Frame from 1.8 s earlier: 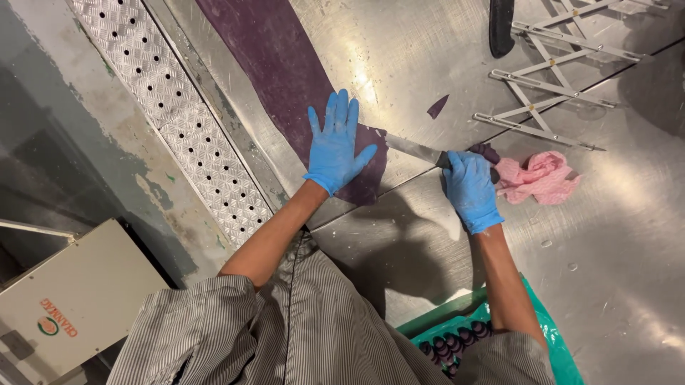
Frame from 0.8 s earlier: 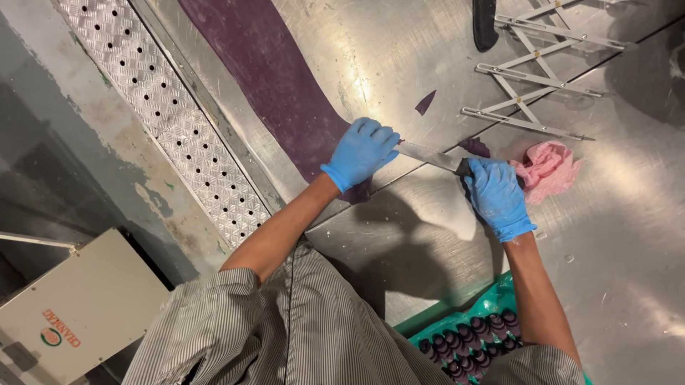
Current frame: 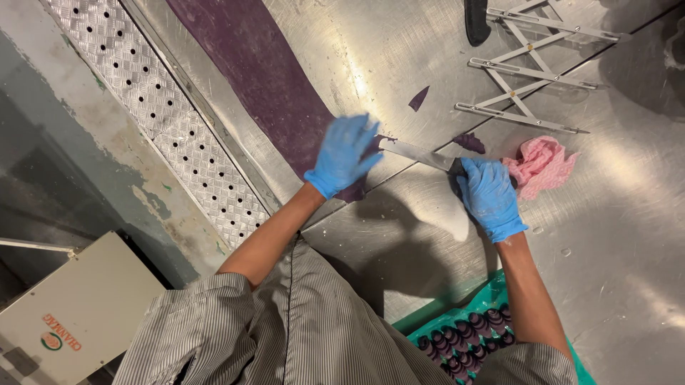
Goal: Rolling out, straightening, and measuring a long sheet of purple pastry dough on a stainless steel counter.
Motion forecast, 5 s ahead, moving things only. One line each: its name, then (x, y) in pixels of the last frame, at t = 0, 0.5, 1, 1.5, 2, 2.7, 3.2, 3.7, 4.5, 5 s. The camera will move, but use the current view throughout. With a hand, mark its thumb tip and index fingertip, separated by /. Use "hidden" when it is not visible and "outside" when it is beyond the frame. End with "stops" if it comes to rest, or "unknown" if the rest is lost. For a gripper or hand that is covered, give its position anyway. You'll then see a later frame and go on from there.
long narrow spatula knife with black handle: (420, 155) (397, 148) (393, 162) (373, 132) (348, 120) (356, 120) (337, 97) (322, 72) (311, 61) (278, 10)
left hand: (379, 155)/(377, 129) (363, 143)/(346, 105) (355, 134)/(326, 96) (353, 133)/(326, 95) (341, 119)/(307, 82) (324, 95)/(296, 59) (304, 63)/(268, 20) (307, 63)/(272, 20) (262, 0)/outside outside
right hand: (459, 181)/(463, 161) (426, 175)/(430, 161) (417, 186)/(425, 172) (393, 154)/(400, 135) (365, 138)/(371, 117) (371, 145)/(377, 122) (355, 124)/(355, 97) (340, 97)/(347, 83) (321, 83)/(325, 59) (292, 39)/(292, 9)

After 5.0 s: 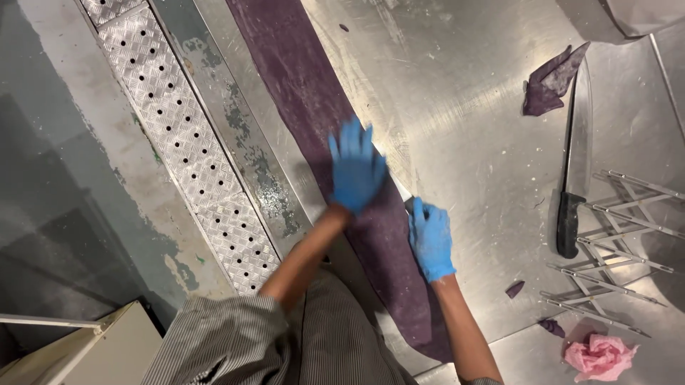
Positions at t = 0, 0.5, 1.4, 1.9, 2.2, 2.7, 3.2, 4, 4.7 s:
long narrow spatula knife with black handle: (405, 196) (379, 148) (387, 123) (336, 29) (360, 60) outside outside outside outside
left hand: (384, 155)/(366, 123) (372, 123)/(349, 89) (334, 20)/outside outside outside outside outside outside outside
right hand: (414, 219)/(419, 199) (388, 167)/(393, 154) (392, 142)/(398, 117) (349, 48)/(349, 35) (368, 86)/(375, 59) (323, 6)/outside outside outside outside

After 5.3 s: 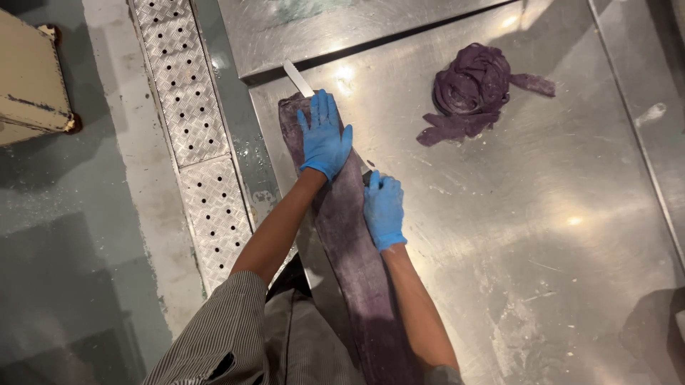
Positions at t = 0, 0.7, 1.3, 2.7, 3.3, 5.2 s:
long narrow spatula knife with black handle: (359, 163) (330, 104) (355, 151) (373, 157) (335, 74) (476, 277)
left hand: (350, 126)/(326, 93) (348, 120)/(325, 86) (344, 108)/(329, 78) (345, 104)/(333, 75) (343, 105)/(334, 73) unknown
right hand: (372, 190)/(377, 177) (360, 164)/(367, 148) (368, 183)/(379, 165) (396, 208)/(408, 187) (361, 132)/(372, 115) outside

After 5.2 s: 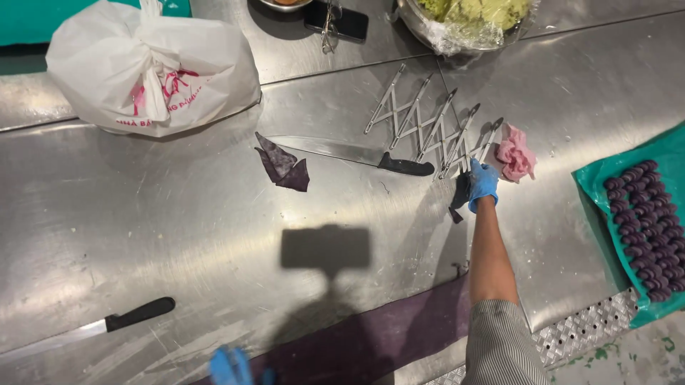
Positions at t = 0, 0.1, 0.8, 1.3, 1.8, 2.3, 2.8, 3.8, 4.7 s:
expandable metal accordion dough cutter: (433, 123) (433, 124) (408, 171) outside outside outside outside outside outside
right hand: (474, 158)/(472, 172) (475, 156)/(472, 170) (449, 209)/(453, 225) outside outside outside outside outside outside

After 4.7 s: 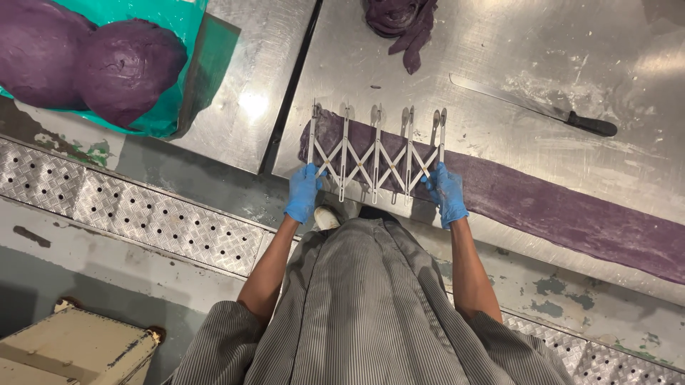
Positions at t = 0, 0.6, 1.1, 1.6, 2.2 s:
expandable metal accordion dough cutter: (377, 155) (374, 197) (368, 260) (484, 212) (497, 188)
left hand: (311, 165)/(322, 175) (310, 208)/(320, 217) (308, 272)/(317, 276) (417, 225)/(424, 230) (435, 203)/(445, 209)
right hand: (441, 163)/(430, 181) (437, 204)/(424, 223) (429, 271)/(421, 286) (547, 225)/(533, 237) (564, 195)/(547, 207)

